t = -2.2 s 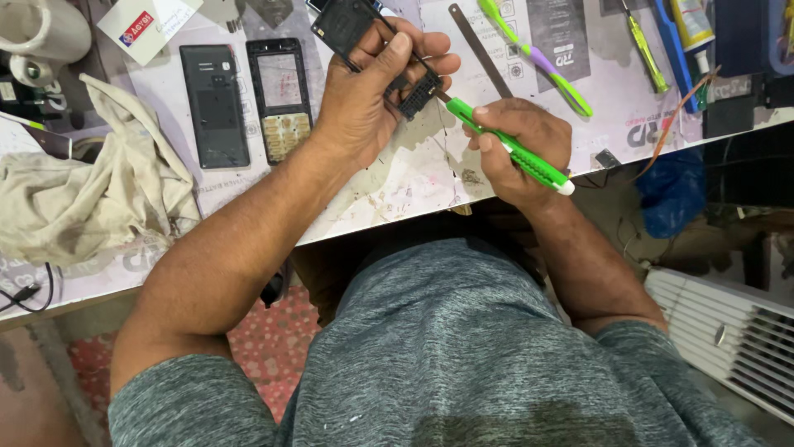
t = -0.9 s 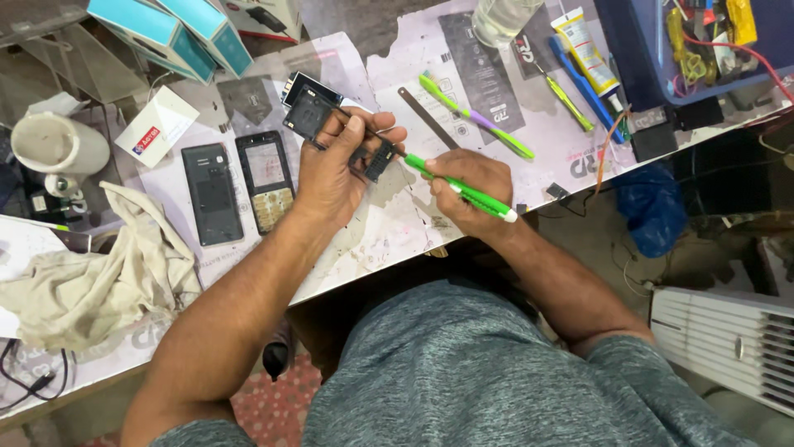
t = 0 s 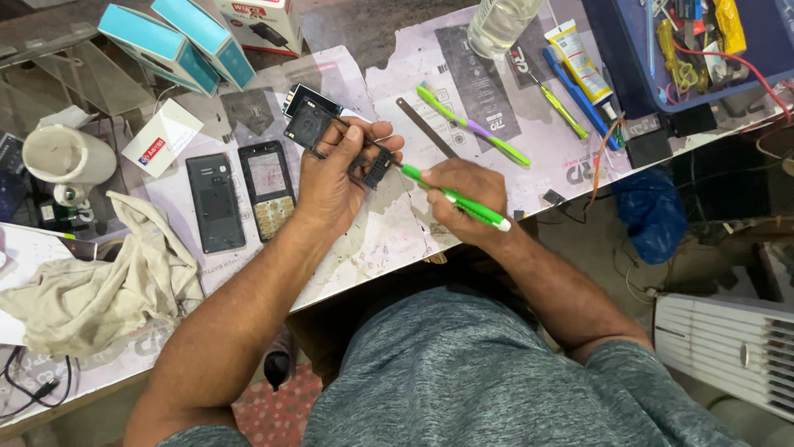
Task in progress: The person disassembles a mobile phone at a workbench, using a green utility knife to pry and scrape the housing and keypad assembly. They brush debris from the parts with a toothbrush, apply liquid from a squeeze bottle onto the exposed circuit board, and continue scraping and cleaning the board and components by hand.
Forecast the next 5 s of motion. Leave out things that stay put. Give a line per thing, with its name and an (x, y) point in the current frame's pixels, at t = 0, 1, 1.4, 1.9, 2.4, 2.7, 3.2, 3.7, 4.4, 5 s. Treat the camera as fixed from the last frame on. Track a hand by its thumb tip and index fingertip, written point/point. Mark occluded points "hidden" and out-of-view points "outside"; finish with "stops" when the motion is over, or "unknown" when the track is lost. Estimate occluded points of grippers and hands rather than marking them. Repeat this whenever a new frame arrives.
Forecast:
green utility knife: (454, 197) (425, 179) (418, 175) (408, 182) (403, 173) (406, 171) (408, 173) (404, 164) stops
black phone middle frame: (339, 143) (320, 130) (316, 124) (305, 122) (298, 115) stops
left hand: (355, 128)/(364, 130) (334, 114)/(344, 112) (329, 105)/(342, 105) (320, 104)/(330, 102) (313, 98)/(324, 96) stops
right hand: (433, 189)/(429, 175) (402, 172)/(397, 156) (398, 172)/(384, 152) (387, 177)/(371, 161) (384, 167)/(366, 152) (385, 166)/(369, 149) (388, 165)/(371, 151) (386, 158)/(367, 144) stops

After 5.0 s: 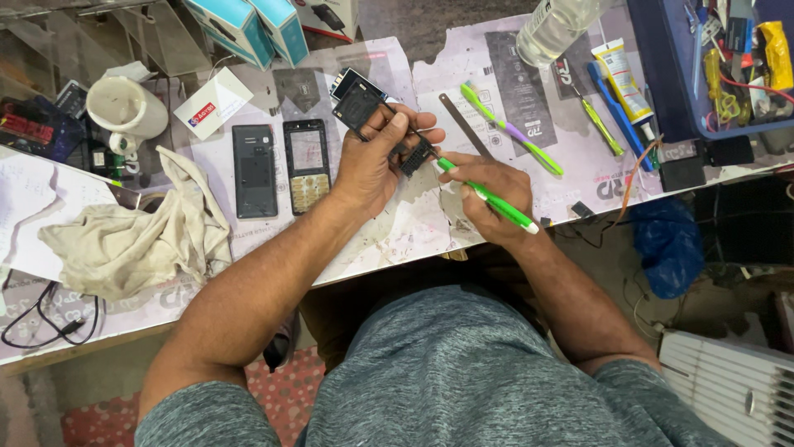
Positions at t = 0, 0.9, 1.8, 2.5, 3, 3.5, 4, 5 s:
green utility knife: (488, 195) (492, 196) (494, 197) (490, 196) (489, 189) (487, 190) (483, 186) (469, 166)
black phone middle frame: (383, 129) (383, 130) (383, 131) (385, 132) (382, 127) (380, 127) (376, 122) (375, 113)
left hand: (401, 116)/(410, 115) (401, 118)/(410, 117) (403, 119)/(410, 117) (402, 120)/(411, 118) (400, 117)/(409, 115) (398, 115)/(407, 114) (395, 111)/(402, 109) (385, 94)/(403, 98)
right hand: (466, 186)/(455, 171) (469, 186)/(457, 172) (470, 186)/(460, 173) (467, 187)/(458, 173) (464, 180)/(454, 167) (466, 179)/(454, 167) (461, 178)/(450, 164) (449, 158)/(441, 147)

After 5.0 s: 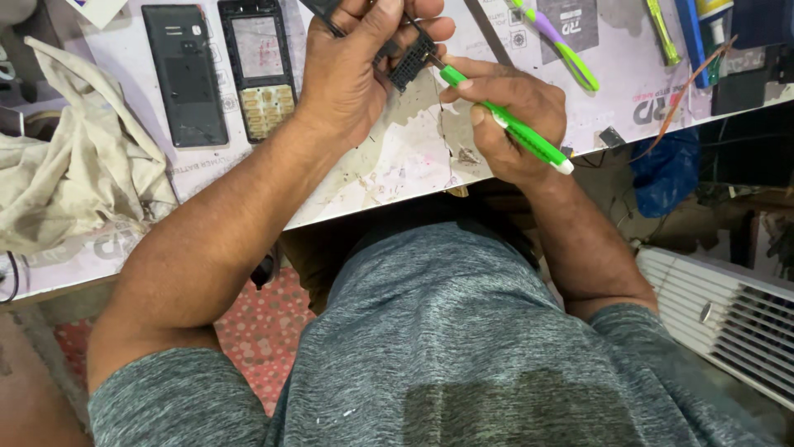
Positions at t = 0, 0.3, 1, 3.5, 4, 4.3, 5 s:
green utility knife: (506, 120) (502, 116) (501, 97) (552, 6) stops
black phone middle frame: (370, 27) (367, 22) (361, 6) (383, 40) (357, 37) (352, 38) (352, 8)
green and purple toothbrush: (546, 27) (546, 27) (546, 27) hidden (479, 83) (470, 80) (443, 92)
left hand: outside/(413, 2) outside outside outside/(410, 19) outside/(395, 17) outside/(392, 7) outside
right hand: (475, 102)/(466, 87) (471, 102)/(463, 84) (468, 81)/(459, 64) unknown

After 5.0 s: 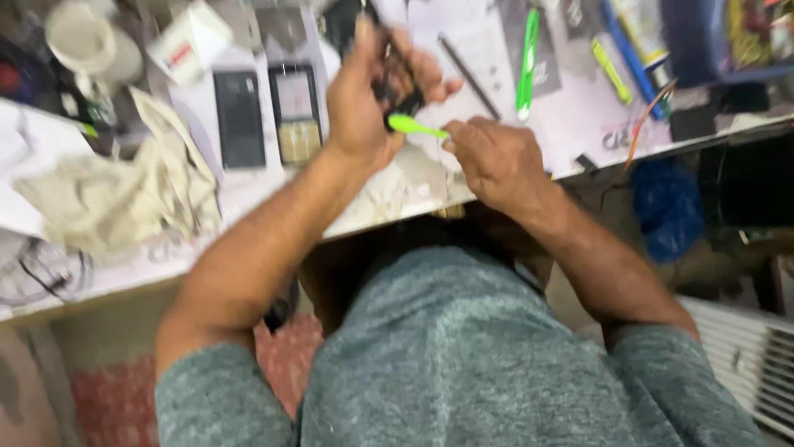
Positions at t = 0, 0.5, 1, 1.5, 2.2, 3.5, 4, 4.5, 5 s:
black phone middle frame: (385, 65) (370, 50) (382, 52) (383, 55) (374, 49) (393, 71) (398, 76) (401, 87) (399, 86)
green and purple toothbrush: (453, 137) (458, 116) (464, 118) (465, 114) (452, 120) (485, 107) (473, 113) (477, 125) (473, 143)
left hand: (353, 23)/(402, 50) (349, 7)/(402, 35) (365, 18)/(414, 44) (371, 19)/(411, 47) (360, 11)/(405, 40) (384, 24)/(415, 48) (385, 28)/(419, 57) (380, 38)/(429, 59) (377, 44)/(430, 63)
right hand: (457, 134)/(459, 120) (458, 130)/(455, 115) (463, 130)/(463, 115) (466, 125)/(461, 114) (459, 124)/(451, 106) (481, 113)/(478, 99) (479, 119)/(473, 111) (477, 134)/(472, 125) (481, 134)/(479, 118)

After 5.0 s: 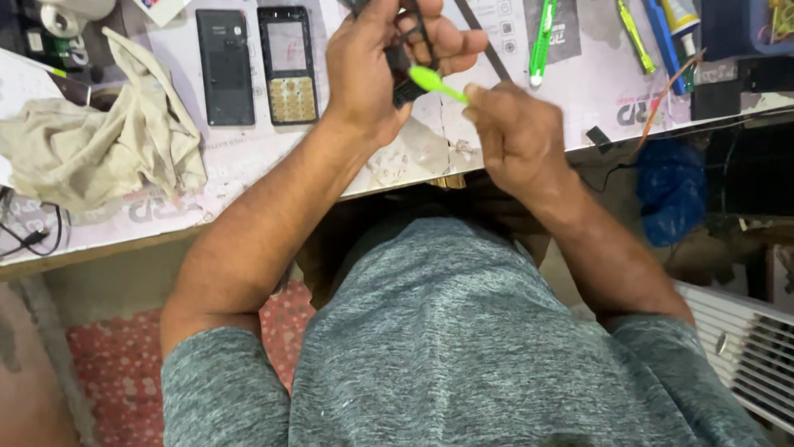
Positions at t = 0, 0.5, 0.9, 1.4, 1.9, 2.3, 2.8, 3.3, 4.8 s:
black phone middle frame: (398, 37) (408, 38) (426, 65) (429, 92) (434, 112) stops
green and purple toothbrush: (474, 104) (466, 120) (486, 97) (529, 76) (537, 76) (532, 90) (545, 73) (528, 73) (496, 87)
left hand: outside/(433, 13) outside/(434, 16) (373, 9)/(454, 35) (416, 47)/(463, 25) (430, 62)/(479, 69) (431, 65)/(479, 74) (431, 68)/(480, 76) (420, 53)/(472, 79) (454, 121)/(469, 73)
right hand: (482, 95)/(481, 76) (483, 111)/(480, 104) (502, 94)/(498, 86) (535, 80)/(540, 69) (538, 77)/(536, 80) (544, 76)/(541, 73) (538, 77)/(538, 74) (521, 86)/(523, 79) (502, 83)/(506, 68)

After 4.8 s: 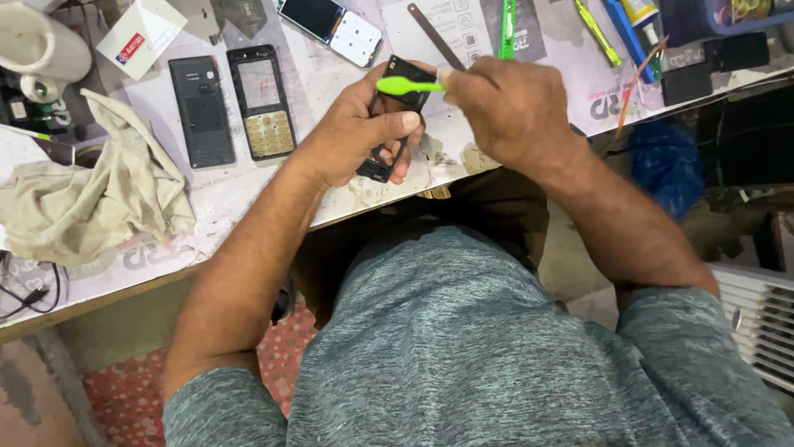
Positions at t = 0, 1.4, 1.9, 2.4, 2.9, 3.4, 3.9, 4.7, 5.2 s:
black phone middle frame: (396, 118) (384, 118) (405, 86) (420, 87) (437, 89) (441, 73) (475, 40) stops
green and purple toothbrush: (454, 87) hidden (485, 10) stops
phone circuit board with screen: (333, 26) (333, 26) (333, 26) (333, 26) (333, 26) (333, 26) (333, 26) (363, 37) (415, 79)
left hand: (415, 122)/(426, 78) (397, 87)/(395, 74) (404, 77)/(404, 61) (204, 57)/(196, 78) (265, 90)/(244, 73) (325, 92)/(316, 81) (317, 90)/(310, 83) (335, 103)/(321, 81) (355, 102)/(343, 89)

